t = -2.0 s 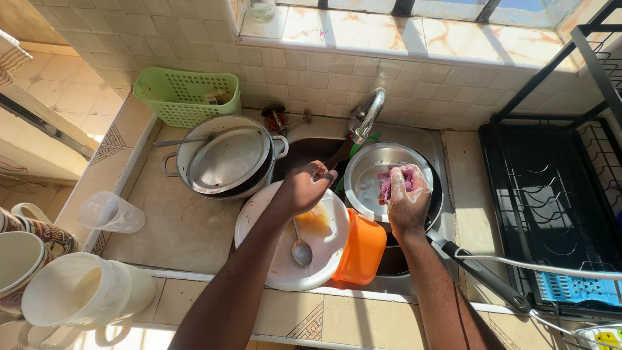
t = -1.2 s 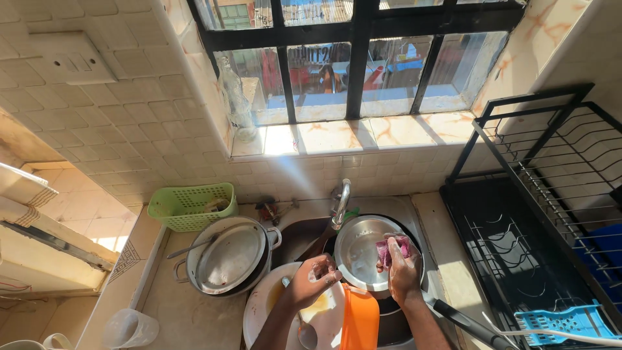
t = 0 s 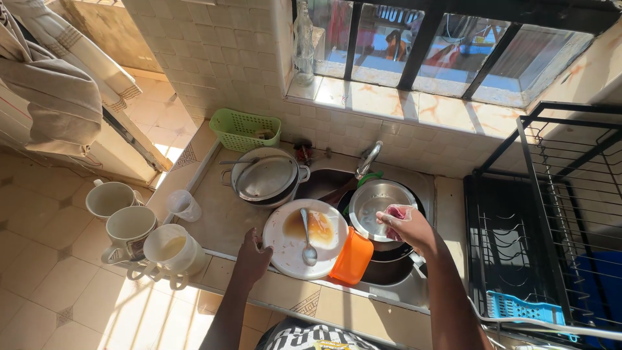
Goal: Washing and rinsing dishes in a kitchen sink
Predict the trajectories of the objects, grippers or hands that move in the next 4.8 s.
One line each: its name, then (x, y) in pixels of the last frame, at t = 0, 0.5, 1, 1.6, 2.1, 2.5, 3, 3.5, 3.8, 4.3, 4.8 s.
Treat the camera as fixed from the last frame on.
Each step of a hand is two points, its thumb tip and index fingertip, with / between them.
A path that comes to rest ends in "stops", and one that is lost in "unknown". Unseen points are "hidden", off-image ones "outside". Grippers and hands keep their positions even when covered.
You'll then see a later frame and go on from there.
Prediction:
pink dishcloth: (394, 222) (361, 232) (373, 233) (382, 236) (421, 231) (419, 211) (410, 229) (401, 247) (420, 239) (439, 225) (444, 230)
white plate with spoon: (305, 238) (306, 238) (307, 238) (307, 237) (307, 238) (311, 241) (331, 237) (353, 238) (378, 223) (397, 204) (400, 207)
orange plastic container: (353, 257) (350, 261) (359, 260) (362, 257) (387, 246) (387, 210) (383, 211) (353, 220) stops
left hand: (270, 246)/(254, 230) (271, 242)/(265, 232) (272, 242)/(264, 230) (275, 240)/(268, 228) (274, 241)/(270, 228) (277, 245)/(273, 232) (297, 241)/(287, 225) (313, 236)/(311, 225) (282, 230)/(277, 224) (295, 231)/(288, 214) (300, 216)/(302, 204)
right hand: (376, 214)/(383, 225) (338, 236)/(363, 241) (359, 241)/(378, 233) (372, 242)/(385, 239) (410, 237)/(416, 239) (411, 215)/(412, 220) (401, 219)/(404, 222) (392, 249)/(393, 240) (409, 242)/(411, 235) (431, 231)/(434, 220) (435, 235)/(436, 226)

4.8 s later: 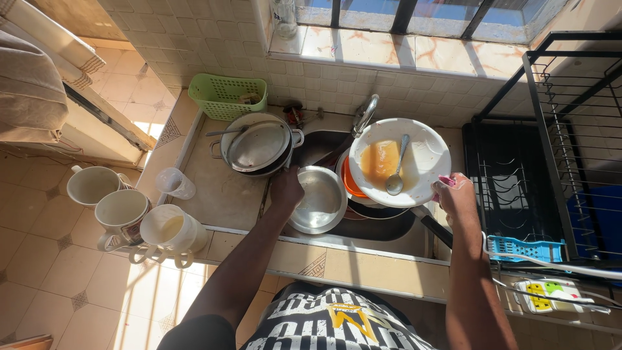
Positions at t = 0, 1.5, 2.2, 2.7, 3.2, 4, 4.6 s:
pink dishcloth: (446, 182) (409, 199) (366, 203) (350, 208) (330, 214) (350, 190) (391, 190)
white plate with spoon: (399, 162) (364, 185) (325, 196) (322, 199) (318, 203) stops
small white mug: hidden hidden hidden outside outside outside (125, 348)
left hand: (297, 182)/(297, 169) (283, 203)/(276, 187) (273, 214)/(274, 203) (274, 247)/(279, 235) (246, 303)/(248, 292) outside outside
right hand: (436, 187)/(437, 178) (400, 202)/(402, 195) (355, 208)/(362, 195) unknown

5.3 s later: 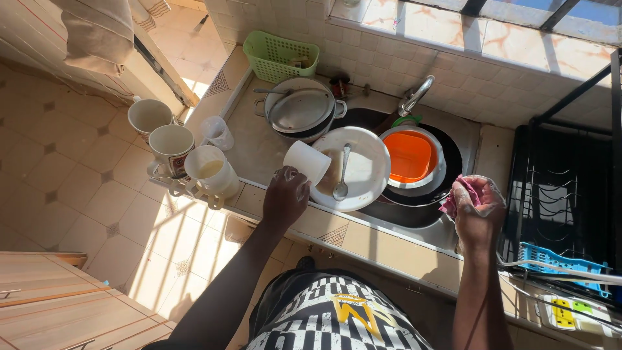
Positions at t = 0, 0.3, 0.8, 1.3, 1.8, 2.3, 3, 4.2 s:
pink dishcloth: (460, 196) (461, 198) (462, 203) (480, 216) (471, 219) (441, 198) (417, 160) (384, 174)
small white mug: (307, 162) (314, 163) (333, 162) (341, 164) (358, 162) (355, 156) (355, 153) (363, 161)
left hand: (306, 183)/(305, 183) (312, 182)/(311, 178) (320, 173)/(318, 176) (338, 176)/(334, 188) (348, 161)/(343, 175) (342, 145)/(345, 142) (343, 153)/(349, 155) (355, 166)/(355, 146)
right hand: (459, 182)/(462, 180) (462, 183)/(463, 182) (467, 185)/(469, 180) (474, 208)/(477, 200) (462, 208)/(462, 205) (438, 190)/(439, 186) (431, 159)/(423, 154) (395, 148)/(387, 156)

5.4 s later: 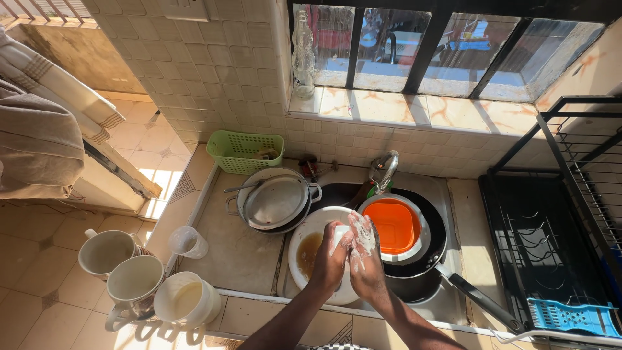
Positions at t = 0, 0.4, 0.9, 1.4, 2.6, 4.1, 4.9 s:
pink dishcloth: hidden hidden (355, 249) hidden hidden (372, 229) (373, 223)
small white mug: (343, 239) (337, 242) (342, 239) (352, 237) (351, 233) (363, 262) (363, 252)
left hand: (348, 235)/(346, 232) (340, 232)/(345, 232) (346, 230)/(344, 221) (358, 232)/(351, 224) (359, 230)/(346, 222) (353, 246)/(362, 235) (344, 232)/(354, 220)
right hand: (355, 247)/(350, 219) (343, 261)/(345, 227) (360, 230)/(349, 207) (361, 227)/(369, 214) (372, 220)/(362, 215) (385, 211)/(358, 219) (386, 209)/(356, 217)

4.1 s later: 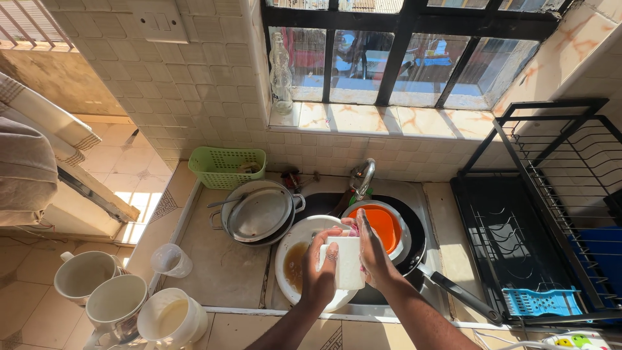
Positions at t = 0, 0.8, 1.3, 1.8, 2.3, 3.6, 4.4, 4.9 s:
pink dishcloth: (352, 231) (352, 224) hidden hidden hidden hidden hidden (327, 236)
small white mug: (344, 262) (343, 253) (342, 256) (335, 256) (341, 256) (328, 253) (328, 265) (329, 262)
left hand: (334, 247)/(342, 236) (324, 234)/(334, 223) (324, 235)/(333, 229) (312, 238)/(324, 232) (316, 244)/(323, 237) (327, 236)/(329, 227) (326, 250)/(330, 234) (318, 242)/(326, 230)
right hand: (362, 212)/(338, 224) (362, 210)/(336, 221) (349, 220)/(345, 232) (348, 236)/(329, 233) (335, 248)/(340, 236) (339, 215)/(328, 207) (326, 226)/(334, 207) (327, 208)/(318, 209)

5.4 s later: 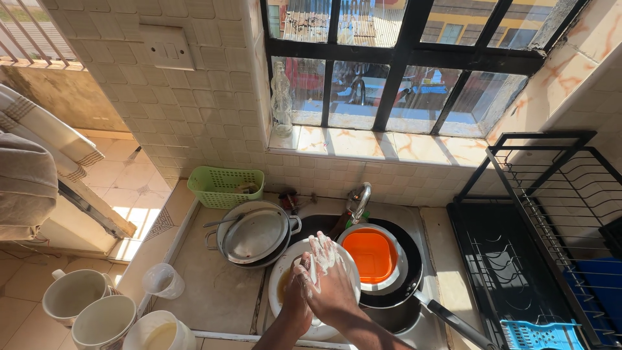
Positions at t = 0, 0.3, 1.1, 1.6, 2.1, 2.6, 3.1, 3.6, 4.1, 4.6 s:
pink dishcloth: hidden hidden hidden hidden (320, 267) (345, 240) (322, 269) (316, 262) (325, 262) (331, 261)
small white mug: (325, 286) (325, 285) (314, 277) (313, 282) (318, 283) (314, 274) (310, 275) (308, 278) (313, 285) (317, 281)
left hand: (308, 256)/(323, 255) (310, 259)/(317, 250) (302, 252)/(312, 244) (307, 259)/(310, 252) (301, 256)/(321, 250) (297, 254)/(307, 249) (295, 252)/(314, 246) (300, 261)/(291, 257) (299, 259)/(309, 257) (307, 257)/(316, 252)
right hand: (299, 267)/(313, 238) (319, 231)/(327, 218) (311, 246)/(320, 227) (317, 241)/(315, 226) (316, 258)/(321, 251) (349, 237)/(350, 237) (325, 264)/(317, 253) (305, 262)/(307, 240) (312, 257)/(326, 239) (322, 256)/(330, 242)

